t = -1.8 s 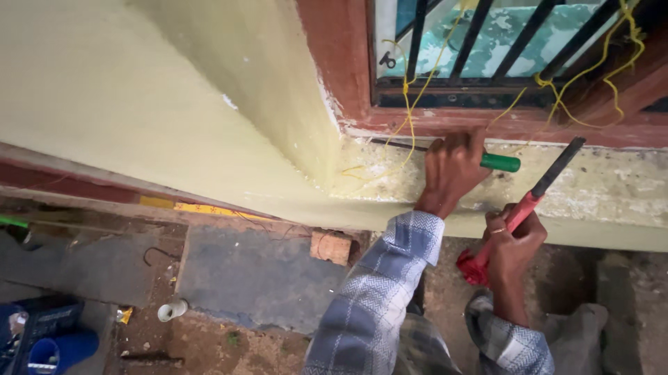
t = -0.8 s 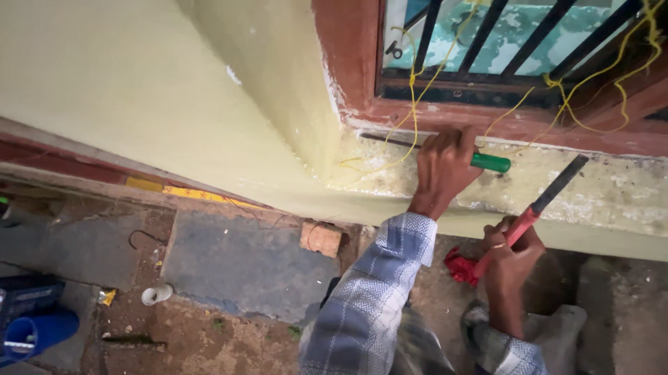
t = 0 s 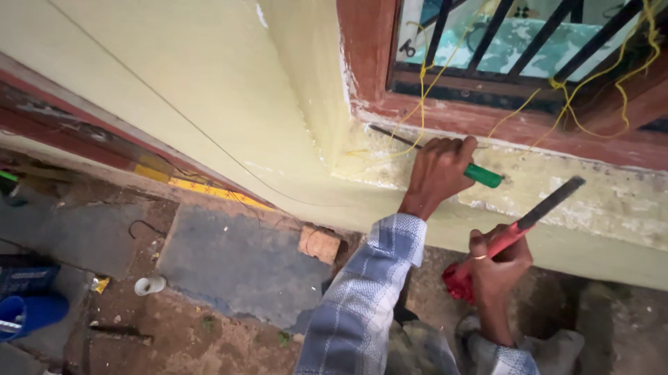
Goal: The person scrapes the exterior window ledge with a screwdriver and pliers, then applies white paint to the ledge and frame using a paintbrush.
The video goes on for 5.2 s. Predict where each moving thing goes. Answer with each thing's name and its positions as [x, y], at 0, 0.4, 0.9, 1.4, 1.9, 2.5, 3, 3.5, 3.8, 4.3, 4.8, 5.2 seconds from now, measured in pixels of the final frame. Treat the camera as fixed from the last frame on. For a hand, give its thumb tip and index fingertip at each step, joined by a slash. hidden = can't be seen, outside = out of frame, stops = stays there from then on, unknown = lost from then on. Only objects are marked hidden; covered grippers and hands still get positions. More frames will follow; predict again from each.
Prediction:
green-handled screwdriver: [443, 158] [433, 162] [427, 164] [426, 164] [425, 161] [425, 159] [423, 164] [419, 163] [421, 161] stops
red-handled pliers: [516, 229] [484, 223] [485, 224] [500, 235] [487, 223] [499, 223] [470, 222] [470, 226] [471, 220] [488, 218] [484, 212] [478, 210]
left hand: [469, 159]/[468, 150] [458, 171]/[460, 158] [453, 170]/[450, 163] [454, 169]/[451, 161] [453, 166]/[449, 158] [451, 159]/[449, 155] [447, 164]/[445, 160] [446, 164]/[441, 161] [449, 165]/[444, 158] stops
right hand: [475, 233]/[489, 234] [451, 231]/[470, 223] [454, 237]/[469, 232] [458, 229]/[474, 227] [454, 231]/[470, 226] [462, 229]/[477, 226] [435, 232]/[455, 225] [439, 227]/[458, 226] [443, 227]/[460, 223] [452, 219]/[466, 219] [451, 218]/[467, 210] [448, 223]/[461, 217]

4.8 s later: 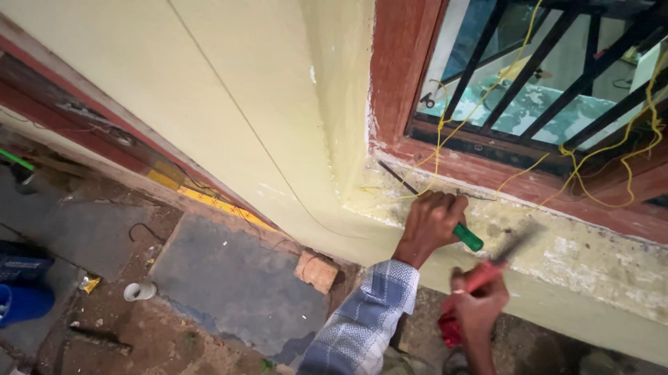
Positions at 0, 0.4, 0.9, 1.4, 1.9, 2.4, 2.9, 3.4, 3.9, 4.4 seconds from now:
green-handled screwdriver: [433, 207] [433, 206] [412, 182] [380, 125] [396, 150] [418, 195] [417, 196] [414, 198] [410, 183] [412, 153]
red-handled pliers: [491, 269] [485, 266] [523, 301] [532, 339] [520, 313] [482, 278] [457, 244] [470, 245] [487, 250] [517, 195]
left hand: [459, 215]/[458, 209] [459, 215]/[457, 209] [435, 165]/[434, 161] [404, 116]/[403, 131] [421, 147]/[416, 133] [441, 172]/[436, 172] [442, 182]/[438, 180] [438, 182]/[434, 187] [432, 156]/[429, 159] [427, 122]/[422, 136]
right hand: [457, 270]/[473, 264] [454, 275]/[468, 270] [488, 306]/[501, 306] [496, 350]/[510, 341] [483, 325]/[496, 323] [445, 266]/[468, 275] [431, 258]/[450, 256] [438, 256]/[461, 246] [444, 235]/[470, 246] [468, 208]/[496, 202]

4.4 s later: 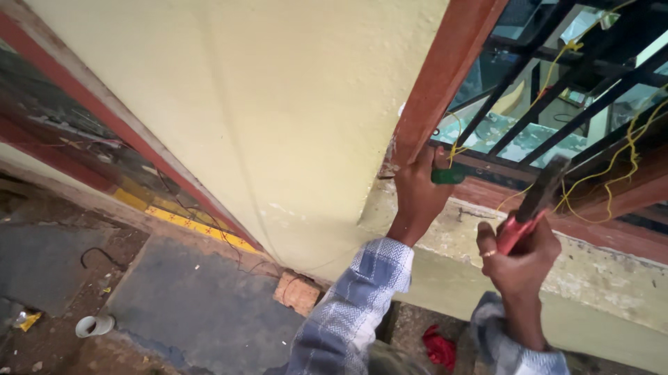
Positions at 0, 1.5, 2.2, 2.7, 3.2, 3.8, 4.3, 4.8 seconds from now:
green-handled screwdriver: [430, 176] [418, 248] [412, 263] [409, 308] [460, 304] [443, 285] [613, 318] outside
red-handled pliers: [525, 214] [504, 266] [487, 332] [470, 329] [580, 327] [646, 297] [661, 293] [661, 293]
left hand: [444, 149]/[439, 162] [442, 261]/[444, 255] [434, 277]/[446, 267] [445, 297]/[453, 296] [468, 286]/[477, 291] [448, 271]/[457, 288] [627, 336]/[635, 320] outside
right hand: [483, 225]/[506, 219] [483, 289]/[496, 284] [467, 362]/[482, 350] [442, 346]/[454, 337] [546, 350]/[563, 346] [562, 297]/[648, 308] [615, 344]/[598, 329] outside/[631, 367]

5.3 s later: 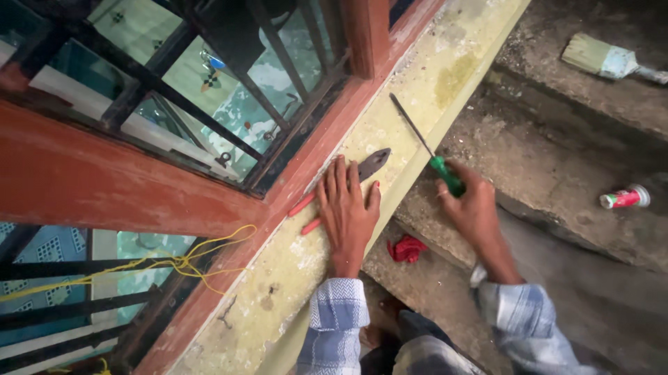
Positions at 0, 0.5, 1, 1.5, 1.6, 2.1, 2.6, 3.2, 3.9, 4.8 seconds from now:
green-handled screwdriver: [430, 152] [441, 136] [421, 140] [439, 114] [447, 110] [432, 121] [436, 110] [430, 112] [391, 144] [386, 180]
red-handled pliers: [344, 185] [344, 185] [344, 185] [344, 185] [344, 185] [344, 185] [344, 185] [344, 185] [344, 185] [312, 217]
left hand: [375, 183]/[350, 163] [373, 186]/[355, 169] [374, 183]/[354, 164] [373, 180]/[352, 161] [390, 188]/[355, 165] [384, 201]/[352, 163] [386, 201]/[356, 162] [385, 199]/[356, 158] [379, 182]/[344, 162] [334, 199]/[315, 191]
right hand: [441, 181]/[448, 156] [454, 156]/[448, 134] [435, 169]/[429, 142] [462, 135]/[444, 113] [479, 137]/[457, 113] [452, 147]/[436, 121] [462, 140]/[438, 112] [450, 140]/[436, 115] [407, 177]/[401, 148] [401, 205]/[391, 181]

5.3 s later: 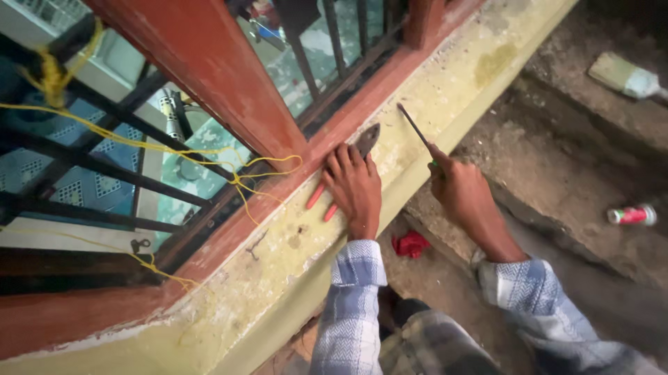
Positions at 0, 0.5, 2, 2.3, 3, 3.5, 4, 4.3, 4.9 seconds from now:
green-handled screwdriver: [423, 139] [416, 135] [403, 99] [392, 113] [439, 70] [450, 51] [475, 10] [469, 5] outside
red-handled pliers: [347, 169] [346, 165] [339, 183] [337, 192] [333, 200] [325, 204] [327, 200] [327, 197] [330, 192]
left hand: [367, 151]/[350, 143] [368, 152]/[351, 145] [365, 178]/[350, 148] [369, 179]/[354, 151] [362, 187]/[350, 165] [352, 196]/[341, 173] stops
right hand: [433, 167]/[428, 140] [416, 164]/[418, 137] [382, 129]/[394, 116] [374, 140]/[396, 115] [435, 94]/[442, 74] [447, 74]/[454, 57] [461, 44]/[477, 18] [460, 26]/outside [488, 27]/[501, 1]

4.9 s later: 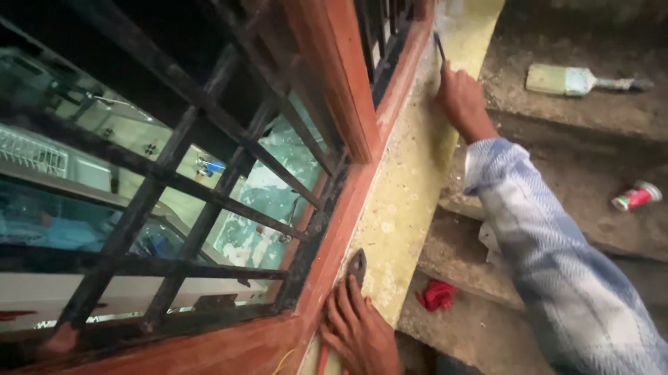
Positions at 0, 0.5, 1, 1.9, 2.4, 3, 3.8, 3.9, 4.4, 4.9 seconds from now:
green-handled screwdriver: [444, 58] [428, 147] [384, 264] [382, 241] [406, 242] [412, 242] [447, 165] [464, 154] [527, 208] [593, 214]
red-handled pliers: [344, 308] [342, 294] [324, 322] outside outside [301, 371] [381, 249] [406, 222] [519, 198] [552, 216]
left hand: [367, 296]/[348, 276] [365, 283]/[351, 262] [353, 326]/[344, 291] [323, 366]/[313, 344] [323, 370]/[314, 345] [323, 354]/[313, 334] [397, 249]/[402, 225] [420, 228]/[428, 202] [529, 214]/[542, 189] [452, 154]/[453, 96]
right hand: [444, 87]/[447, 64] [432, 177]/[431, 150] [398, 302]/[389, 264] [394, 277]/[389, 245] [424, 262]/[403, 242] [419, 268]/[409, 241] [444, 194]/[455, 165] [456, 184]/[470, 154] [533, 198]/[514, 189] [580, 201]/[581, 203]

